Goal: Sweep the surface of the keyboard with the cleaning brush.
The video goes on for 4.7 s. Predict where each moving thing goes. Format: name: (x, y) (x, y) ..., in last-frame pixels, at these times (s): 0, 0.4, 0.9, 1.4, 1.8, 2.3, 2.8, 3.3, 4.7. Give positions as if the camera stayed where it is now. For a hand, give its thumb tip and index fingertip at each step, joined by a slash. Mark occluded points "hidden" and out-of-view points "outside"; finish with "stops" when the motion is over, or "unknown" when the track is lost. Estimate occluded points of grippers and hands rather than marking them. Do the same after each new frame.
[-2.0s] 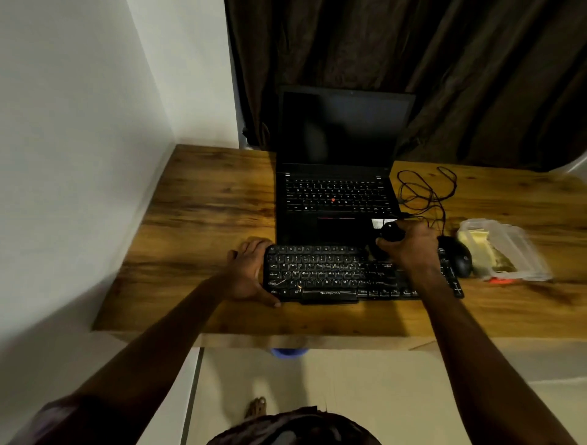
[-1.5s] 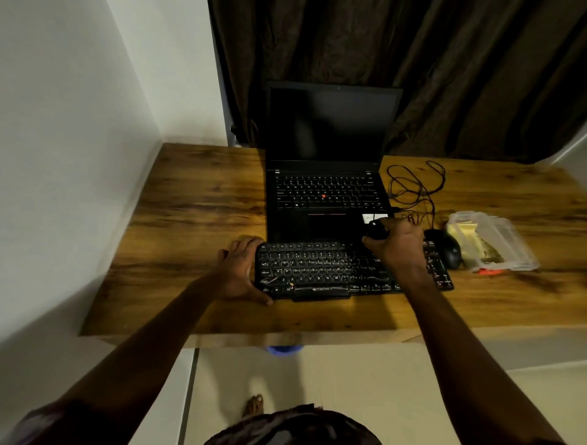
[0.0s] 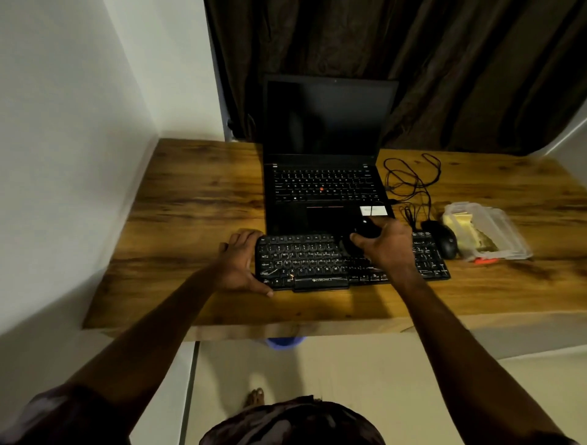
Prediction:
black cleaning brush: (361, 232) (344, 231) (333, 233) (329, 235) (338, 234) (333, 235) (326, 237) (307, 236) (286, 237)
right hand: (351, 236)/(360, 225) (335, 235)/(345, 224) (322, 235)/(334, 222) (318, 236)/(330, 223) (326, 237)/(337, 225) (320, 238)/(331, 226) (315, 239)/(325, 228) (295, 240)/(304, 227) (275, 240)/(281, 234)

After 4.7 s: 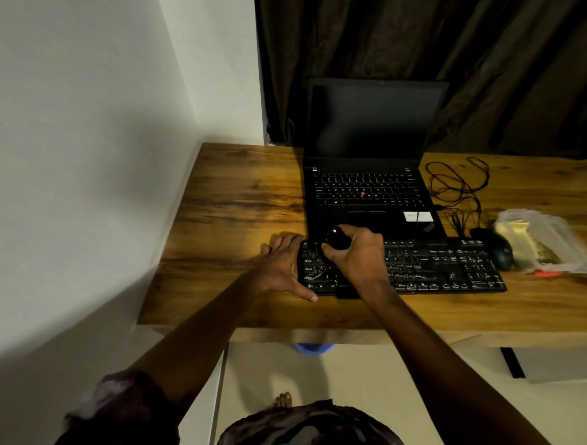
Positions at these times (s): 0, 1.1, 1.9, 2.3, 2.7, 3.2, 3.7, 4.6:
black cleaning brush: (335, 241) (342, 249) (341, 249) (334, 249) (346, 249) (349, 249) (346, 251) (358, 249)
right hand: (324, 245)/(330, 239) (330, 253)/(336, 240) (330, 251)/(335, 244) (324, 254)/(330, 245) (333, 252)/(339, 241) (337, 253)/(344, 242) (335, 253)/(340, 250) (345, 251)/(352, 241)

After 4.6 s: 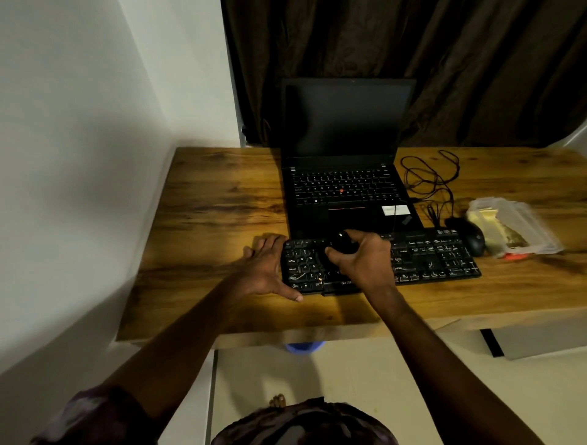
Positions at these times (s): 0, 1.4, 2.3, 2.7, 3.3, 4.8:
black cleaning brush: (339, 245) (372, 243) (368, 244) (368, 243) (381, 237) (409, 238)
right hand: (327, 248)/(333, 238) (358, 246)/(367, 236) (356, 247)/(361, 238) (355, 245)/(364, 239) (371, 238)/(379, 228) (396, 241)/(405, 228)

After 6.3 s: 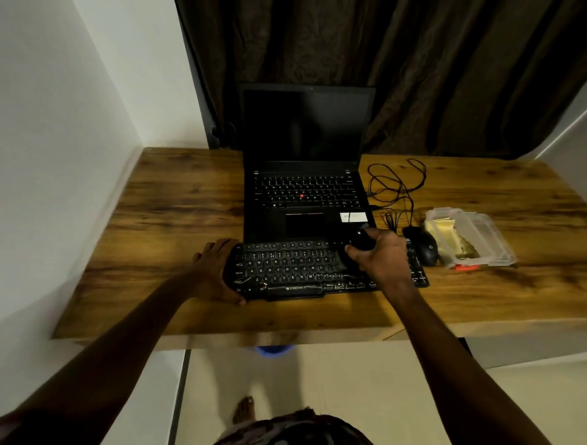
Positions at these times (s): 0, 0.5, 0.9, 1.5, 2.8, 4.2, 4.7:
black cleaning brush: (359, 243) (333, 242) (306, 237) (269, 241) (264, 243) (239, 259) (254, 258)
right hand: (344, 248)/(360, 230) (322, 247)/(331, 235) (297, 241)/(306, 231) (258, 247)/(267, 238) (252, 251)/(258, 239) (231, 265)/(236, 259) (244, 263)/(251, 254)

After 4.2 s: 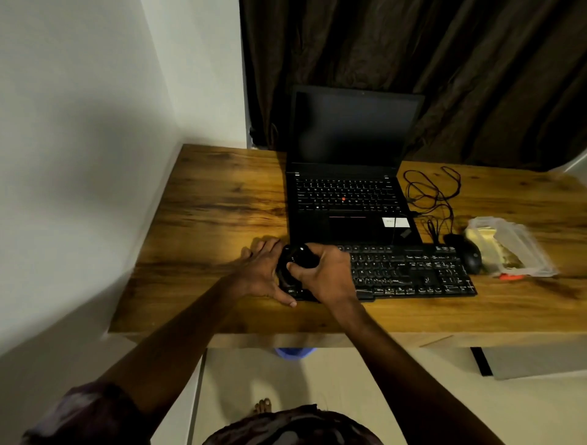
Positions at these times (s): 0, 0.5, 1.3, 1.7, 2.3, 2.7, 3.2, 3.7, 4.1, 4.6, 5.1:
black cleaning brush: (299, 260) (314, 260) (331, 262) (349, 261) (365, 260) (391, 262) (399, 262) (397, 261) (413, 261) (415, 262) (426, 259)
right hand: (291, 265)/(295, 260) (304, 264)/(309, 255) (317, 265)/(324, 254) (337, 265)/(347, 251) (354, 265)/(364, 253) (379, 266)/(388, 255) (387, 264)/(396, 252) (385, 266)/(394, 252) (402, 266)/(414, 251) (406, 268)/(414, 255) (409, 267)/(420, 250)

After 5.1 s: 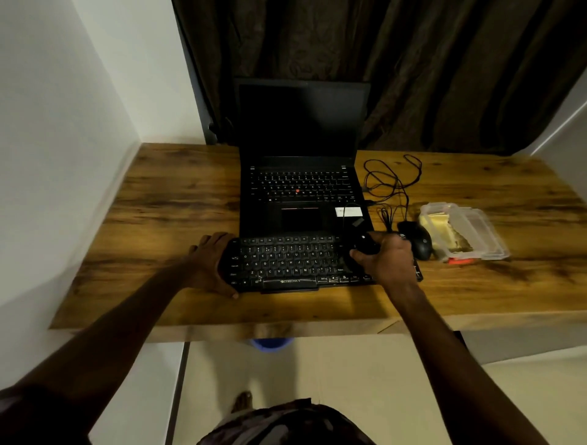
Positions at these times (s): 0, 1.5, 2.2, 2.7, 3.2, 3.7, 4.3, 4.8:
black cleaning brush: (363, 246) (325, 243) (277, 245) (269, 253) (269, 247) (263, 252) (258, 256) (265, 253)
right hand: (345, 254)/(360, 237) (324, 255)/(313, 235) (273, 255)/(265, 232) (257, 259)/(262, 247) (257, 251)/(265, 242) (253, 258)/(260, 243) (246, 261)/(250, 252) (253, 257)/(257, 251)

